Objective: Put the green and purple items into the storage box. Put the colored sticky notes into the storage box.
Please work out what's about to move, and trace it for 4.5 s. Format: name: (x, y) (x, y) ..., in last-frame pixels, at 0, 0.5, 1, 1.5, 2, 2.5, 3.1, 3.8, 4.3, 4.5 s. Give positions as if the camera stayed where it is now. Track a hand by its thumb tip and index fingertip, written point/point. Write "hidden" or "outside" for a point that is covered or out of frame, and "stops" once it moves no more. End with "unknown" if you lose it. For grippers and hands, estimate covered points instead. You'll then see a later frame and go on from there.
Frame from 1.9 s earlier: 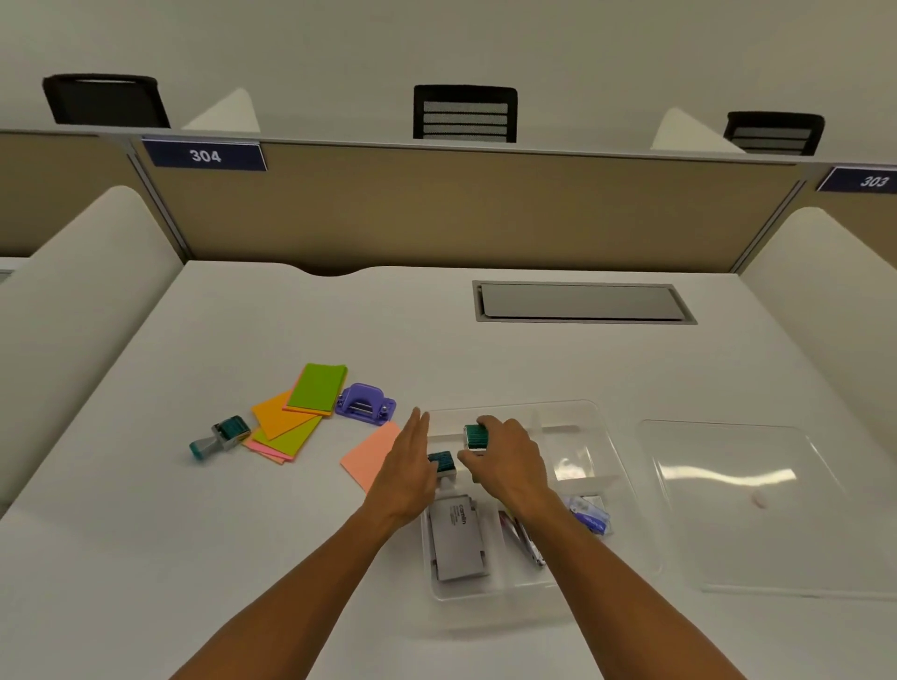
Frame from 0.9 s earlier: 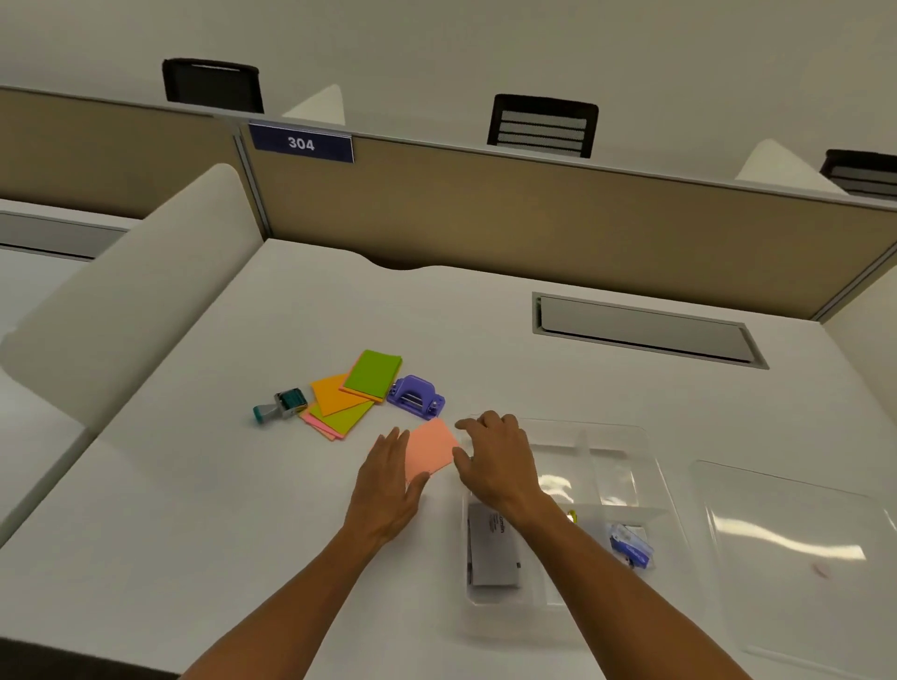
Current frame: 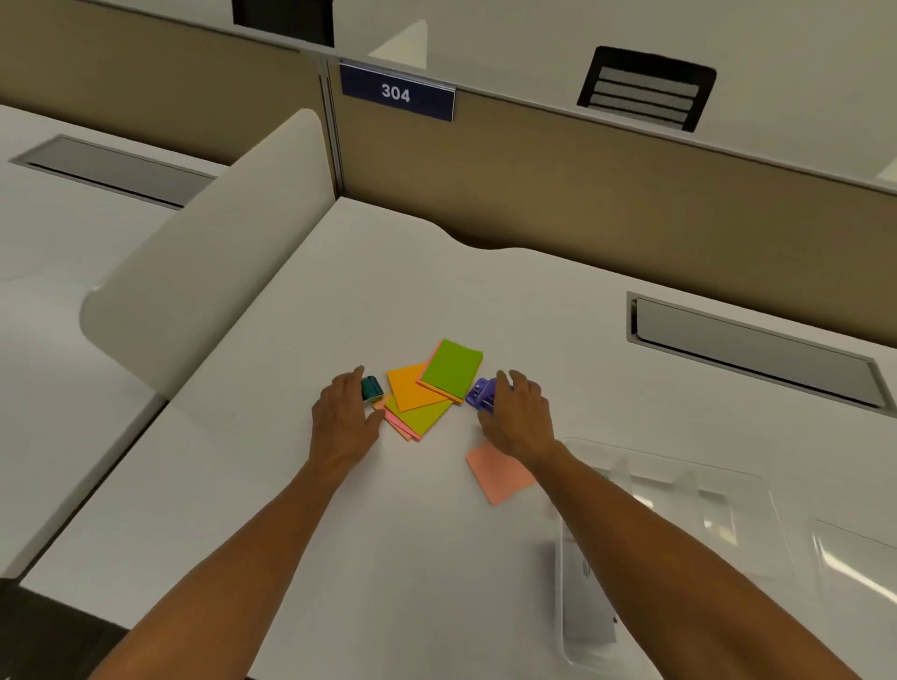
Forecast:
teal and grey stamp: (369, 390) (368, 385) (452, 403) (590, 451) (612, 480) (613, 491) (610, 489) (629, 525) hidden hidden
purple hole punch: (482, 394) (491, 394) (525, 414) (637, 461) (685, 479) (646, 496) (641, 510) (652, 514) stops
left hand: (381, 414)/(358, 374) (376, 399)/(359, 373) (457, 417)/(442, 383) (595, 459)/(574, 426) (616, 491)/(593, 457) (627, 500)/(592, 467) (625, 494)/(583, 479) (577, 493)/(559, 487) (465, 470)/(450, 463) (429, 456)/(411, 439)
right hand: (483, 413)/(502, 374) (499, 414)/(510, 395) (525, 433)/(546, 406) (644, 479)/(666, 452) (697, 495)/(720, 481) (653, 505)/(678, 500) (661, 510)/(672, 504) (677, 513)/(690, 479) (561, 483)/(565, 442) (519, 450)/(525, 415)

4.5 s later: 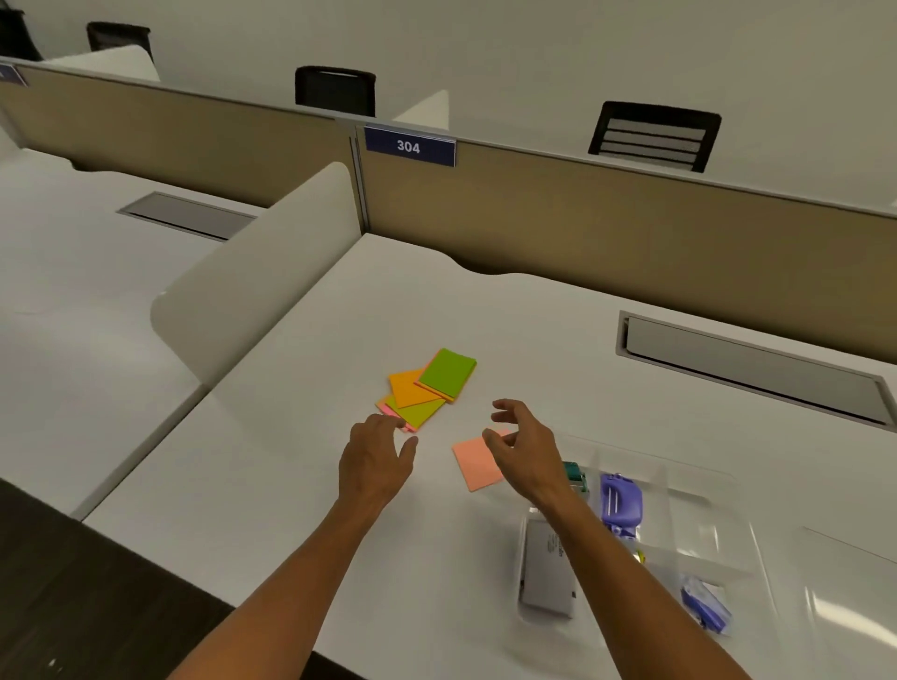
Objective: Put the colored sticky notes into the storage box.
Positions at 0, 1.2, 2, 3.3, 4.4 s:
green sticky note: (447, 373) (437, 374) (442, 413) (708, 520) (716, 558)
orange sticky note: (409, 388) (416, 387) (407, 375) (628, 449) (718, 510)
left hand: (413, 437)/(399, 423) (424, 404)/(407, 367) (393, 382)/(391, 392) (621, 454)/(628, 441) (697, 519)/(703, 501)
right hand: (487, 430)/(496, 402) (429, 401)/(459, 346) (464, 407)/(472, 402) (735, 537)/(733, 515) (748, 530)/(748, 517)

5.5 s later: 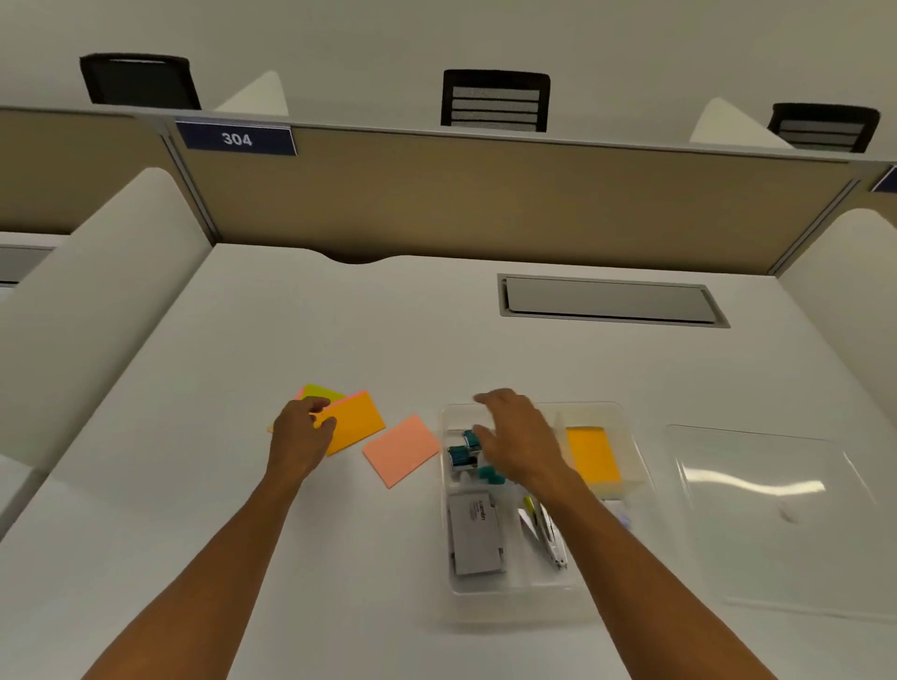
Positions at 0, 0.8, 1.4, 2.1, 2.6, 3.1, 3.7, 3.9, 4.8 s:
orange sticky note: (350, 421) (350, 415) (329, 411) (420, 372) (556, 406) (619, 457) (605, 468) (605, 468) hidden
salmon pink sticky note: (401, 450) (388, 462) (386, 476) (485, 446) (636, 432) (680, 441) (626, 437) (601, 439) hidden
left hand: (332, 423)/(326, 406) (345, 446)/(325, 407) (310, 415)/(306, 419) (410, 381)/(407, 378) (537, 408)/(533, 413) (592, 462)/(593, 463) (572, 434)/(579, 442) (541, 425)/(546, 435) (422, 424)/(430, 429)
right hand: (477, 424)/(477, 393) (413, 467)/(400, 433) (402, 492)/(397, 446) (504, 439)/(502, 429) (662, 436)/(668, 423) (707, 444)/(713, 429) (645, 437)/(652, 424) (626, 443)/(627, 433) (566, 425)/(580, 400)

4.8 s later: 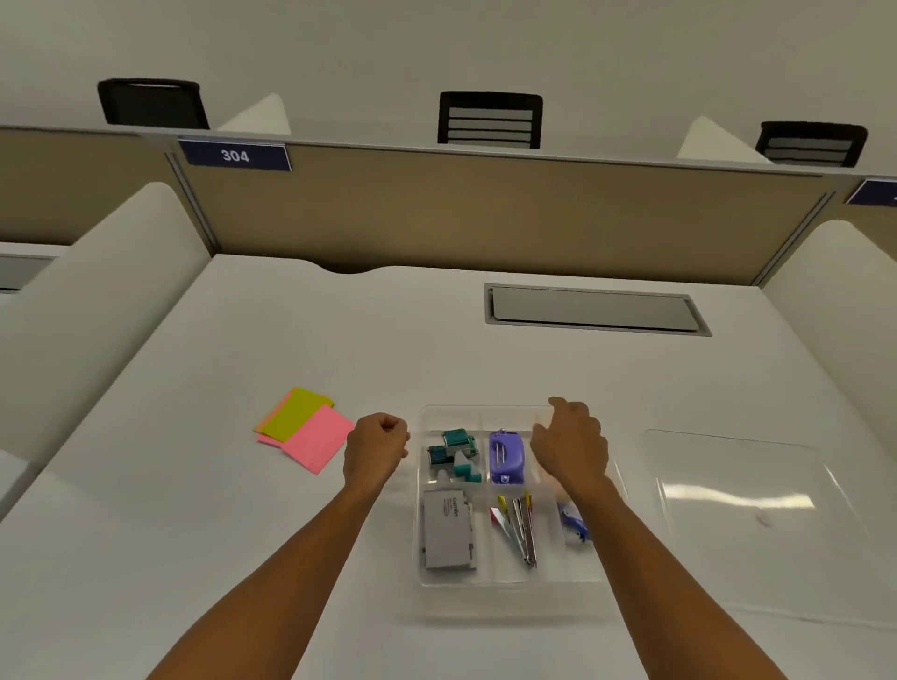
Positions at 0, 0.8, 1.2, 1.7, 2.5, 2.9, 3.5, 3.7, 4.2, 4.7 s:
bright pink sticky note: (318, 439) (315, 437) (315, 435) (321, 447) (368, 441) (397, 443) (427, 437) (457, 416) (585, 425) (627, 434)
yellow-green sticky note: (294, 414) (299, 402) (309, 402) (313, 414) (289, 415) (312, 434) (312, 424) (312, 404) (499, 399) (579, 448)
left hand: (399, 424)/(407, 428) (290, 420)/(281, 404) (307, 427)/(287, 411) (309, 440)/(285, 415) (275, 435)/(274, 439) (308, 460)/(291, 453) (304, 449)/(294, 450) (306, 429)/(303, 438) (479, 409)/(475, 412) (566, 469)/(570, 471)
right hand: (539, 426)/(554, 402) (320, 452)/(342, 410) (308, 465)/(336, 410) (324, 465)/(342, 432) (375, 454)/(392, 415) (401, 455)/(419, 415) (429, 449)/(449, 412) (464, 429)/(486, 396) (607, 425)/(617, 417) (649, 434)/(653, 426)

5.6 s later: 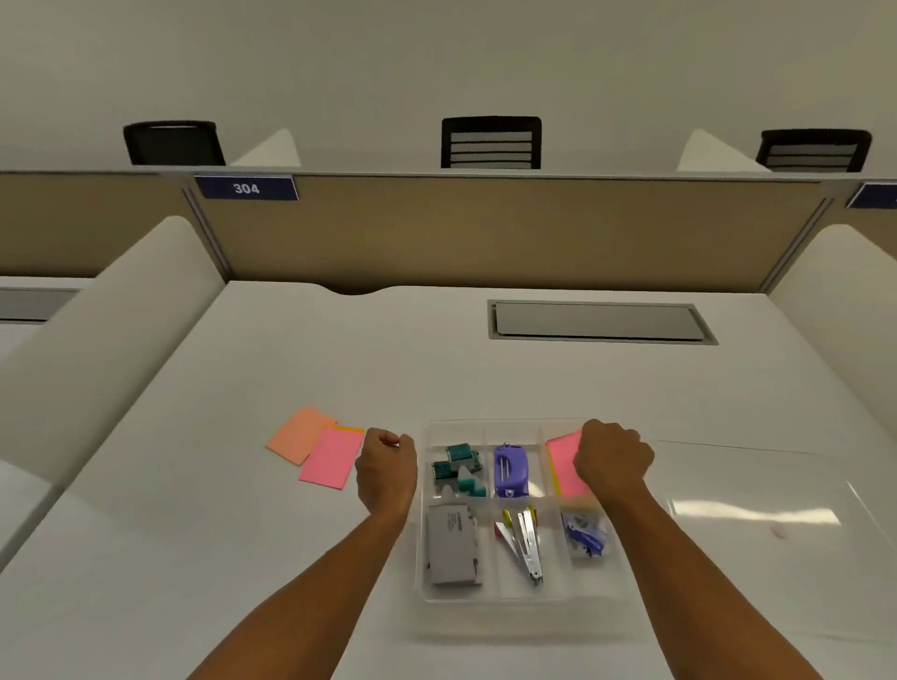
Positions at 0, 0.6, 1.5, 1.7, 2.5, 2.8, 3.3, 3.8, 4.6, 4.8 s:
peach sticky note: (300, 435) (300, 435) (294, 433) (286, 435) (366, 400) (433, 399) (508, 407) (511, 407) (533, 409) (552, 414)
pink and orange sticky notes: (332, 457) (332, 457) (317, 474) (320, 483) (406, 433) (507, 421) (584, 442) (577, 467) (581, 482) (581, 482)
left hand: (403, 439)/(399, 443) (288, 453)/(275, 450) (290, 452)/(268, 430) (285, 455)/(259, 434) (352, 410)/(345, 406) (417, 401)/(411, 396) (495, 418)/(481, 401) (500, 418)/(485, 401) (509, 413)/(509, 406) (524, 422)/(518, 413)
right hand: (593, 456)/(594, 448) (347, 463)/(363, 425) (324, 478)/(349, 415) (341, 473)/(353, 422) (443, 416)/(434, 407) (530, 399)/(517, 385) (591, 422)/(585, 395) (586, 443)/(569, 428) (564, 410)/(552, 421) (553, 431)/(559, 425)

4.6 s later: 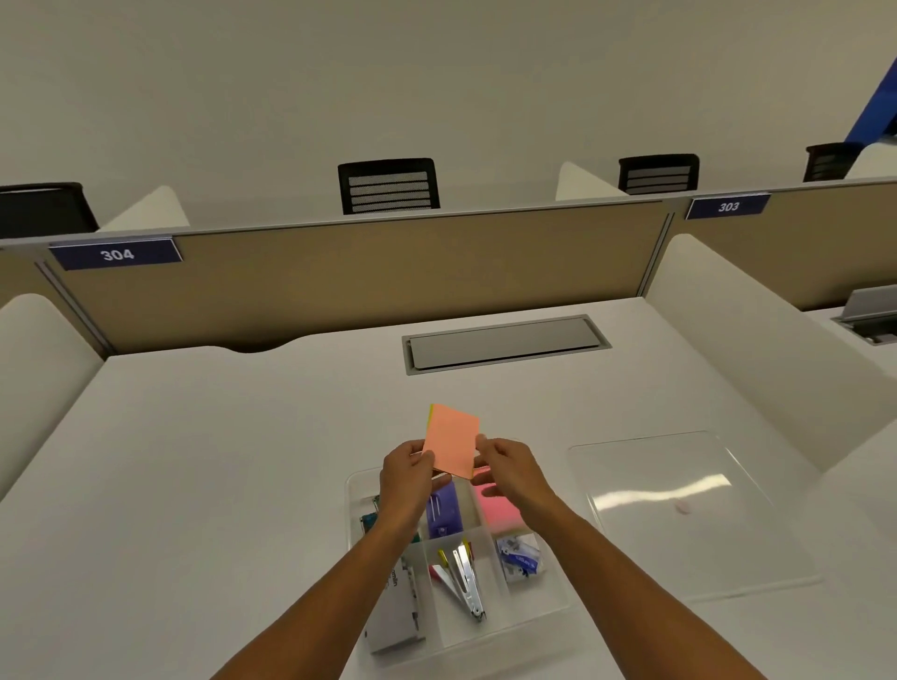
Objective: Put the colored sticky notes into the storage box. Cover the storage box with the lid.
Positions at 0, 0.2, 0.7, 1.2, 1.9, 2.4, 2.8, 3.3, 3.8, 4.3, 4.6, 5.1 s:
peach sticky note: (451, 440) (470, 442) (497, 449) (499, 485) (503, 492) stops
clear plastic box lid: (684, 510) (684, 510) (684, 510) (684, 510) (684, 510) (684, 510) (684, 510) (684, 510) (704, 577) (697, 473) (632, 422) (461, 479)
left hand: (428, 450)/(428, 442) (443, 456)/(437, 448) (403, 481)/(405, 479) (370, 505)/(365, 494) (429, 570)/(443, 561) (600, 591)/(612, 582) (685, 617)/(666, 573) (688, 598)/(617, 543) (694, 587)/(660, 553) (674, 558)/(671, 491) (516, 428)/(517, 409) (352, 425)/(367, 440)
right hand: (480, 436)/(471, 449) (473, 459)/(478, 451) (514, 453)/(524, 444) (521, 486)/(526, 471) (553, 549)/(553, 529) (613, 593)/(634, 546) (649, 621)/(655, 574) (753, 576)/(790, 555) (798, 557)/(823, 551) (847, 521)/(847, 497) (828, 411)/(804, 397) (572, 479)/(583, 435)

